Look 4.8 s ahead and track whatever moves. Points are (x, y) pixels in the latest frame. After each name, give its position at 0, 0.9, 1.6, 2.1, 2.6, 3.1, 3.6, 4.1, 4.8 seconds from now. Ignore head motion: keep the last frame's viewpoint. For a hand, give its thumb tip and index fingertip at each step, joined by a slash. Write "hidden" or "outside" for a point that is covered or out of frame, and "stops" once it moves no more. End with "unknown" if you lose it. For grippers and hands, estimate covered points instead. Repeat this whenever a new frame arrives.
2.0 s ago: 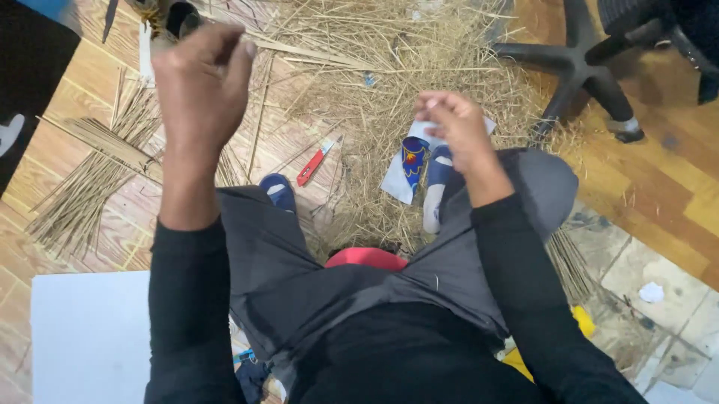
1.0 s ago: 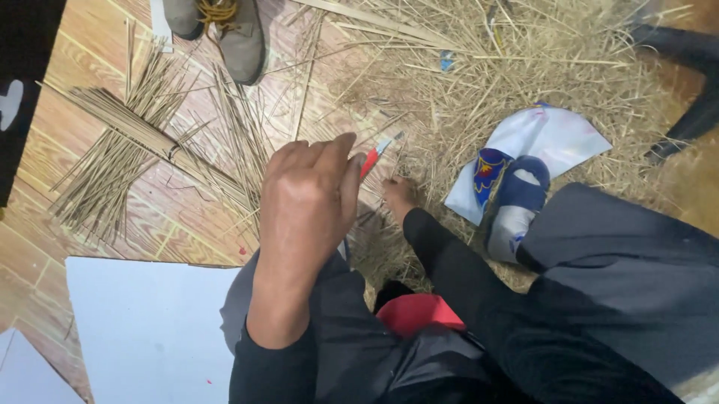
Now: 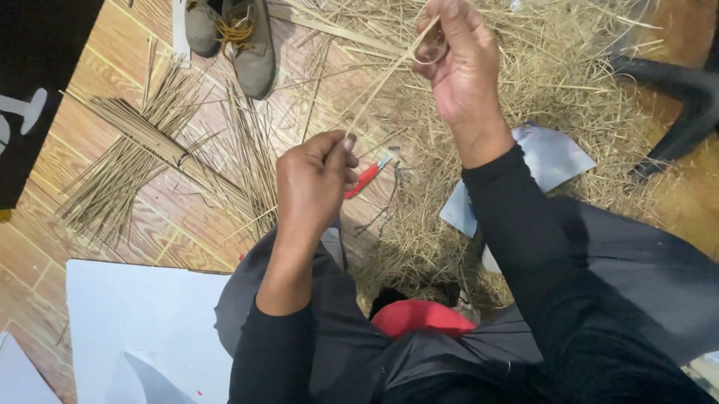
red utility knife: (366, 177) (385, 180) (377, 183) (374, 163) (365, 174) (485, 191) (578, 266) (602, 265) (566, 236)
long thin bamboo stick: (357, 119) hidden (298, 124) (298, 124) (364, 170) (417, 207) (531, 257) (530, 259) (508, 244)
left hand: (348, 148)/(354, 144) (350, 146)/(330, 126) (357, 154)/(338, 136) (352, 166)/(338, 143) (324, 170)/(307, 156) (378, 230)/(373, 216) (483, 235)/(485, 224) (342, 307)/(337, 288) outside/(350, 400)
right hand: (448, 17)/(434, 14) (382, 176)/(406, 178) (390, 174)/(377, 181) (361, 164)/(368, 167) (354, 154)/(357, 160) (436, 121)/(442, 127) (515, 179)/(512, 178) (580, 157)/(568, 160) (544, 157)/(534, 159)

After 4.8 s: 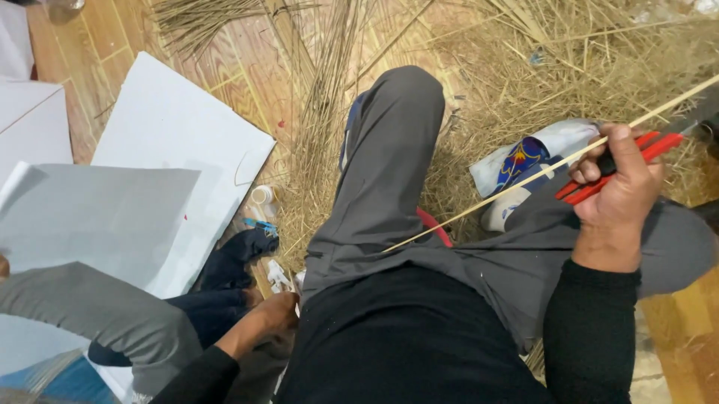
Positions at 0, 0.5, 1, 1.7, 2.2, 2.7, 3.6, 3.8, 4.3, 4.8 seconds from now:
red utility knife: (631, 160) (627, 162) (651, 188) (718, 209) outside (687, 228) (580, 213) (512, 209) stops
long thin bamboo stick: (562, 164) (586, 151) outside outside outside outside (578, 67) (556, 54) (582, 73) (605, 86)
left hand: (282, 323)/(284, 314) (283, 328)/(287, 317) (503, 207)/(502, 188) (516, 207)/(525, 211) (460, 231)/(470, 232) (470, 232)/(483, 233) (554, 67)/(565, 66) (543, 36)/(554, 33) (526, 116)/(531, 111) (535, 135)/(539, 133)
right hand: (623, 129)/(611, 130) (618, 134)/(606, 130) (638, 154)/(634, 157) (706, 166)/(706, 179) outside (672, 195)/(673, 198) (567, 182)/(560, 177) (479, 200)/(484, 195) (484, 191)/(493, 188) (479, 198)/(486, 196)

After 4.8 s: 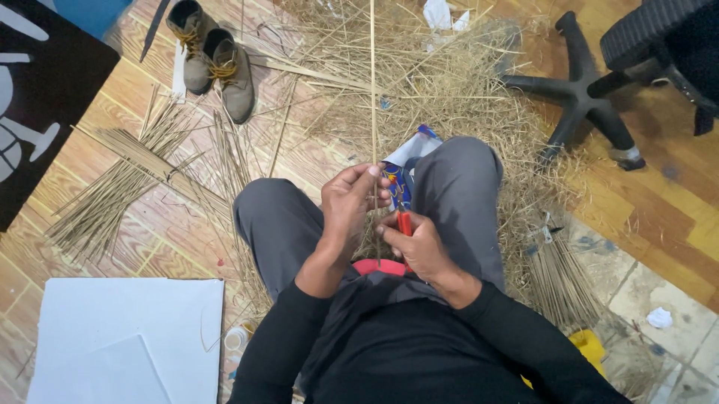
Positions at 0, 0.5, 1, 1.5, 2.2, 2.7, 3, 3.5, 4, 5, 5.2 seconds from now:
red utility knife: (404, 222) (462, 210) (463, 214) (466, 211) (477, 214) (382, 246) (385, 251) (373, 266) (521, 111) (587, 75) (589, 74)
long thin bamboo stick: (374, 129) (446, 151) (456, 159) (456, 159) (422, 131) (367, 114) (369, 103) (358, 89) (373, 91) (375, 101) (375, 100)
red plastic stool: (380, 267) (380, 267) (380, 267) (380, 267) (380, 267) (372, 268) (366, 272) (359, 285) (370, 283) stops
left hand: (376, 171)/(379, 167) (411, 210)/(415, 210) (424, 210)/(431, 211) (423, 206)/(428, 207) (393, 183)/(399, 183) (351, 169)/(357, 170) (345, 166)/(351, 166) (334, 154)/(340, 154) (345, 158)/(351, 156) stops
right hand: (378, 231)/(383, 226) (451, 214)/(453, 190) (450, 220)/(446, 201) (451, 217)/(446, 197) (453, 209)/(464, 189) (382, 250)/(384, 248) (387, 259)/(393, 259) (377, 275)/(383, 275) (522, 113)/(527, 102) (594, 72)/(580, 45) (595, 69)/(583, 43)

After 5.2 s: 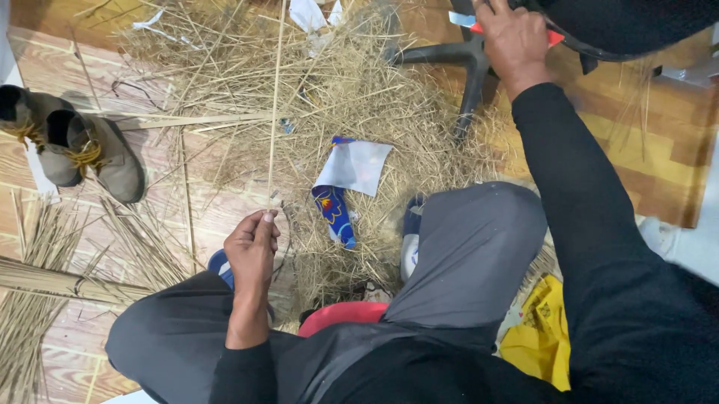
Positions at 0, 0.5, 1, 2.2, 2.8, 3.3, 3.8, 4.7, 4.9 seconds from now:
red utility knife: (497, 29) (473, 52) hidden hidden hidden hidden (476, 317) (463, 344) (462, 345)
long thin bamboo stick: (274, 135) (239, 144) (214, 152) (282, 152) (290, 168) (315, 166) (479, 214) (481, 279) (480, 281)
red plastic stool: (343, 315) (343, 315) (336, 322) (349, 341) (359, 360) (359, 361) outside stops
left hand: (268, 217)/(273, 211) (242, 222)/(247, 217) (215, 208)/(223, 204) (267, 216)/(274, 212) (275, 234)/(282, 231) (298, 234)/(305, 233) (396, 306)/(399, 304) (421, 330)/(422, 325) (426, 329)/(425, 324)
right hand: (501, 21)/outside (472, 52)/(461, 36) (352, 325)/(364, 307) (382, 312)/(394, 321) (385, 327)/(397, 327) (388, 331)/(393, 331) (461, 320)/(467, 294) (452, 344)/(459, 323) (451, 346)/(457, 322)

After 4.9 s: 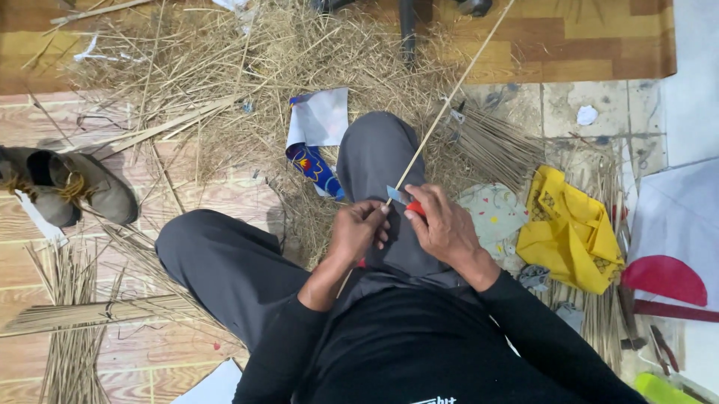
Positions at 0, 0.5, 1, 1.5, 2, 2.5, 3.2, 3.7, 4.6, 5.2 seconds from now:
red utility knife: (416, 209) (409, 204) (407, 205) (404, 211) (436, 211) (440, 196) (419, 196) (403, 196) (408, 189) (410, 190)
long thin bamboo stick: (419, 149) (416, 147) (414, 150) (409, 161) (432, 151) (454, 138) (407, 149) (405, 150) (402, 163) (407, 158)
left hand: (384, 210)/(386, 210) (379, 211)/(383, 213) (378, 210)/(383, 214) (380, 212)/(384, 214) (382, 221)/(385, 217) (384, 230)/(387, 224) (377, 214)/(382, 218) (383, 197)/(385, 201) (362, 249)/(366, 250) (371, 234)/(375, 234)
right hand: (407, 214)/(405, 189) (406, 211)/(402, 195) (403, 212)/(399, 194) (403, 217)/(395, 198) (418, 193)/(415, 182) (424, 173)/(418, 170) (435, 148)/(436, 137) (405, 202)/(393, 185) (406, 197)/(401, 184) (408, 197)/(399, 183)

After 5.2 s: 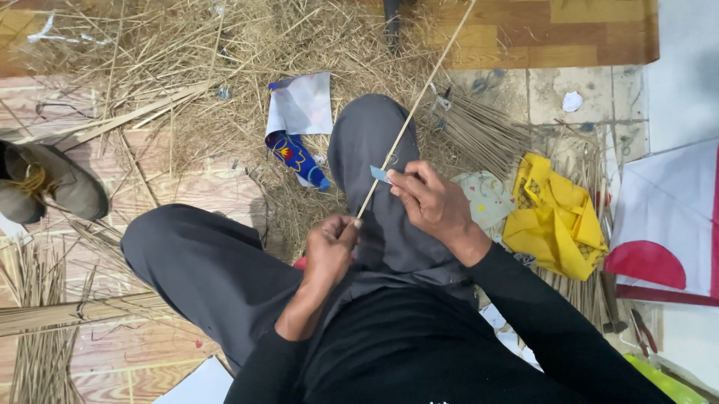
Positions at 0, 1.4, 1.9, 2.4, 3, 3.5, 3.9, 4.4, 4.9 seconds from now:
long thin bamboo stick: (393, 148) (388, 163) (377, 181) (387, 167) (385, 179) (377, 185) (379, 185) (367, 210) (357, 236)
left hand: (358, 227)/(362, 227) (366, 208)/(370, 210) (329, 287)/(335, 289) (365, 216)/(370, 217) (344, 265)/(349, 266) (331, 280)/(336, 279) (373, 194)/(375, 201) (357, 232)/(362, 237) (340, 278)/(345, 284)

